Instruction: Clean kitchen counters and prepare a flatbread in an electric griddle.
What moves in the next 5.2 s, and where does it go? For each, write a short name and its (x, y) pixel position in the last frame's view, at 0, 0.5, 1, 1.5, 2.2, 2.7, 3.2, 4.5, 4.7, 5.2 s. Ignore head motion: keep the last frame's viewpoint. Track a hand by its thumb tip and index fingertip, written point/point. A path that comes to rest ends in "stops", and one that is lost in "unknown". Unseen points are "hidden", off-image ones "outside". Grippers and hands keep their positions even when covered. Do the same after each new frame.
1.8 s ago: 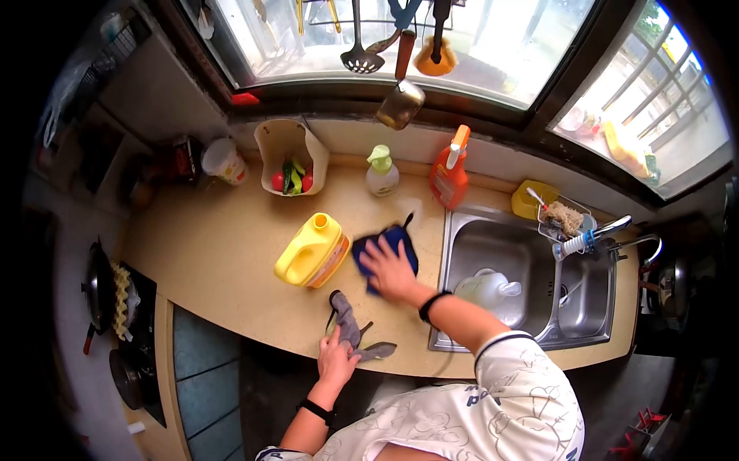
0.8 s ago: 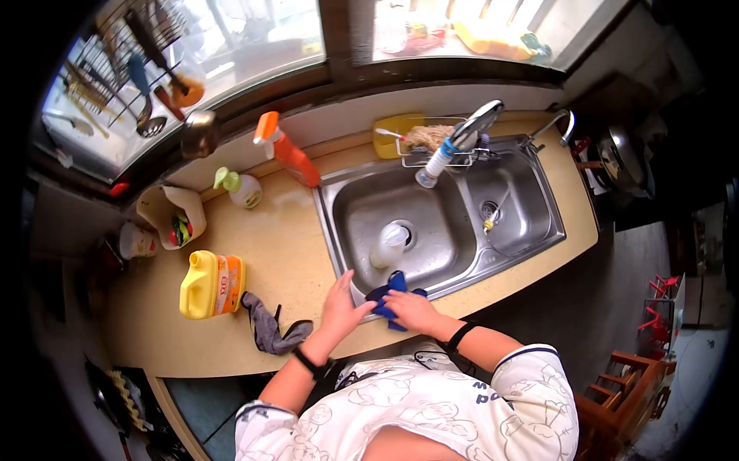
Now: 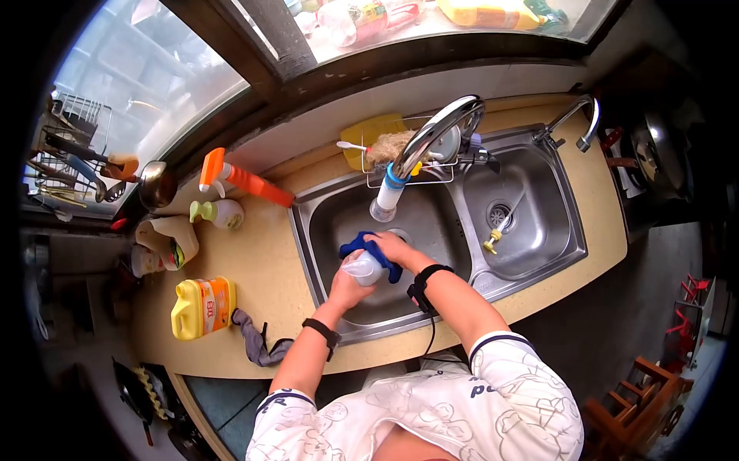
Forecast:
blue cleaning cloth: (371, 252) (361, 257) (385, 260) (376, 262) (355, 274) (338, 312) (369, 301) (396, 290) (427, 290) (502, 290)
large translucent white pump bottle: (364, 266) (362, 272) (365, 266) (364, 271) (343, 305) (318, 330) (325, 332) (310, 278) (294, 232) (299, 163)
left hand: (372, 281)/(364, 252) (376, 284)/(369, 254) (371, 280)/(350, 251) (371, 278)/(359, 258) (338, 298)/(330, 307) (353, 364)/(343, 330) (224, 361)/(240, 325) (191, 280)/(231, 284) (210, 201)/(238, 205) (256, 119)/(265, 115)
right hand: (366, 236)/(363, 241) (364, 253)/(355, 245) (385, 242)/(379, 245) (367, 237)/(370, 248) (353, 257)/(343, 266) (332, 352)/(318, 320) (343, 288)/(325, 296) (382, 267)/(379, 273) (425, 271)/(417, 277) (523, 269)/(510, 270)

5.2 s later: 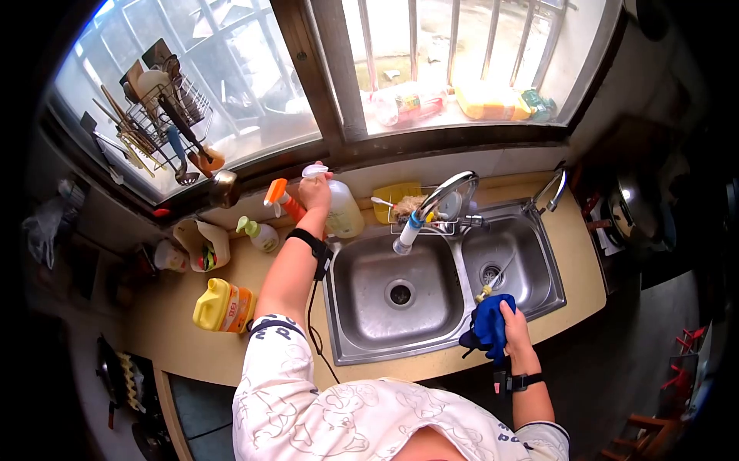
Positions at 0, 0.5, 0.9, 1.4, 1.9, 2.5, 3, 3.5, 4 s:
blue cleaning cloth: (488, 327) (476, 319) (447, 316) (378, 311) (354, 287) (468, 315) (562, 290) stops
yellow detergent jug: (225, 308) (225, 308) (225, 308) (235, 302) (330, 321) (354, 317) (378, 307) (376, 319) (391, 306)
yellow pump head with tube: (486, 290) (486, 290) (486, 290) (486, 290) (486, 290) (486, 290) (486, 290) (482, 294) (526, 237)
left hand: (319, 165)/(325, 164) (331, 172)/(309, 166) (211, 287)/(193, 279) (213, 306)/(213, 304) (302, 334)/(303, 322) (312, 331)/(311, 317) (358, 315)/(353, 302) (361, 327)/(352, 311) (383, 310)/(373, 288)
right hand: (503, 298)/(493, 301) (487, 289)/(476, 292) (444, 290)/(434, 292) (368, 303)/(363, 298) (333, 291)/(338, 273) (482, 285)/(473, 292) (516, 280)/(520, 277) (483, 288)/(485, 288) (517, 249)/(520, 231)

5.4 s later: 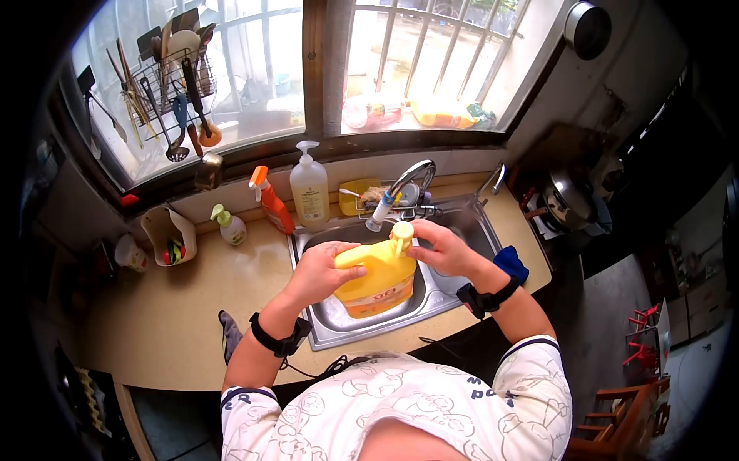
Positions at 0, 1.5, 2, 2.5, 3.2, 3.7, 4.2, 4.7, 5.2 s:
yellow detergent jug: (375, 278) (358, 281) (348, 270) (388, 275) (457, 178) (461, 183) (494, 217) (532, 199) (514, 207)
yellow pump head with tube: (402, 234) (384, 241) (369, 233) (417, 241) (480, 168) (480, 177) (543, 210) (574, 186) (538, 187)
left hand: (365, 269)/(359, 248) (346, 276)/(342, 251) (343, 278)/(327, 253) (356, 296)/(342, 248) (367, 285)/(354, 265) (374, 283)/(364, 268) (406, 273)/(400, 255) (468, 240)/(459, 224) (463, 238)/(449, 224)
right hand: (408, 251)/(397, 235) (376, 263)/(374, 224) (363, 248)/(363, 225) (413, 256)/(416, 243) (471, 175)/(481, 168) (471, 184)/(483, 178) (534, 210)/(534, 206) (564, 191)/(562, 184) (529, 196)/(532, 186)

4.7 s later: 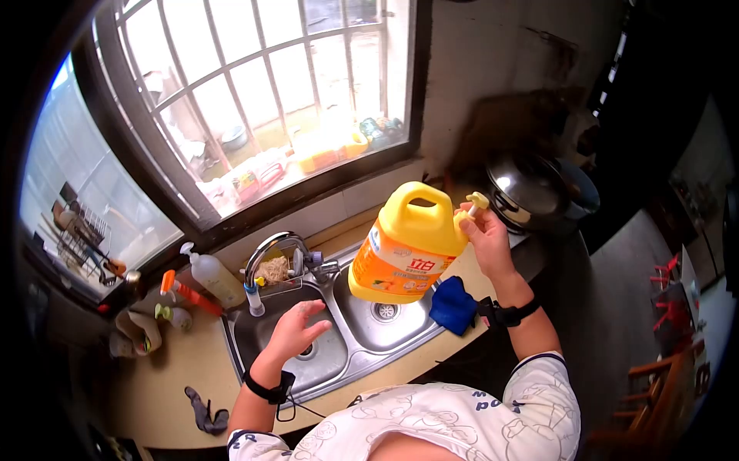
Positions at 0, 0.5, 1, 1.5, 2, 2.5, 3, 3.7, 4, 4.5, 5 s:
yellow detergent jug: (406, 247) (370, 274) (373, 268) (481, 225) (501, 219) (494, 199) (489, 196) (484, 196) (474, 187) (477, 187) (475, 169)
yellow pump head with tube: (472, 207) (399, 234) (412, 219) (541, 187) (552, 201) (542, 183) (538, 180) (533, 180) (523, 166) (523, 170) (520, 156)
sliding window pane with dark frame: (271, 98) (271, 98) (271, 98) (271, 98) (271, 98) (271, 98) (271, 98) (271, 98) (271, 98) (271, 98) (280, 46)
left hand: (326, 322)/(319, 301) (315, 323)/(305, 306) (275, 338)/(263, 318) (391, 173)/(382, 152) (425, 99)/(427, 90) (426, 90)/(425, 87) (428, 91)/(422, 75) (427, 81)/(411, 68) (396, 92)/(386, 80) (426, 93)/(424, 91) (417, 87)/(416, 87)
right hand: (460, 218)/(460, 205) (395, 248)/(400, 230) (406, 236)/(409, 220) (533, 196)/(529, 182) (545, 206)/(543, 196) (536, 188)/(535, 180) (531, 184)/(530, 175) (526, 184)/(525, 177) (514, 173)/(514, 165) (514, 173)/(515, 174) (510, 161)/(514, 161)

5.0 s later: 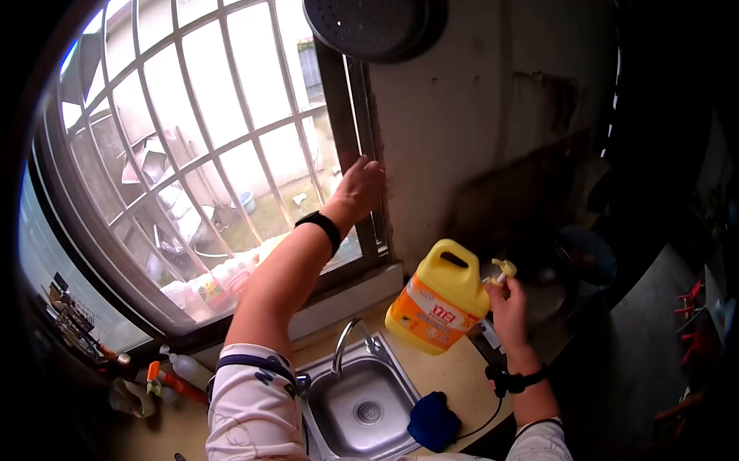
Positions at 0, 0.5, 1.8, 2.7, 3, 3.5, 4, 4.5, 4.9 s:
blue cleaning cloth: (434, 421) (434, 421) (434, 421) (434, 421) (434, 421) (432, 420) (422, 394) (381, 460) outside
yellow detergent jug: (439, 298) (373, 219) (325, 190) (322, 213) stops
yellow pump head with tube: (502, 272) (416, 196) (343, 157) hidden hidden hidden hidden hidden hidden
sliding window pane with dark frame: (214, 156) (168, 171) (172, 177) (219, 156) (193, 266) stops
left hand: (370, 189)/(370, 187) (312, 211)/(312, 211) (291, 223)/(275, 198) (372, 185)/(365, 166) (356, 196)/(350, 177) (207, 404)/(200, 377) outside outside outside
right hand: (487, 283)/(494, 278) (401, 210)/(420, 186) (341, 159)/(346, 146) (441, 275)/(441, 254) (448, 300)/(449, 281) (428, 426)/(427, 395) (408, 404)/(410, 378) outside outside

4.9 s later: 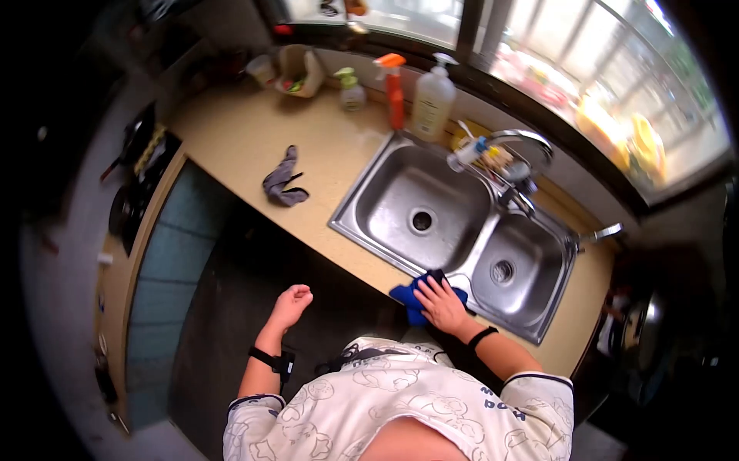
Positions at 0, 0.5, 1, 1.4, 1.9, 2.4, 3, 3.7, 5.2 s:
blue cleaning cloth: (426, 297) (346, 251) (343, 255) (326, 228) (357, 146) (332, 148) (277, 189) (268, 204) (292, 195)
gray rag: (283, 181) (283, 181) (283, 181) (283, 181) (283, 181) (284, 175) (215, 186) (221, 181) (295, 158)
left hand: (310, 293)/(308, 287) (289, 361)/(286, 356) (252, 360)/(251, 354) (246, 345)/(245, 340) (238, 292)/(237, 287) (284, 192)/(291, 164) (205, 180)/(213, 176) (214, 172)/(224, 172) (208, 215)/(213, 217)
right hand: (424, 308)/(417, 285) (344, 273)/(336, 240) (346, 265)/(343, 245) (330, 228)/(332, 209) (359, 144)/(372, 133) (335, 153)/(341, 138) (284, 202)/(281, 187) (274, 218)/(270, 202) (305, 201)/(303, 185)

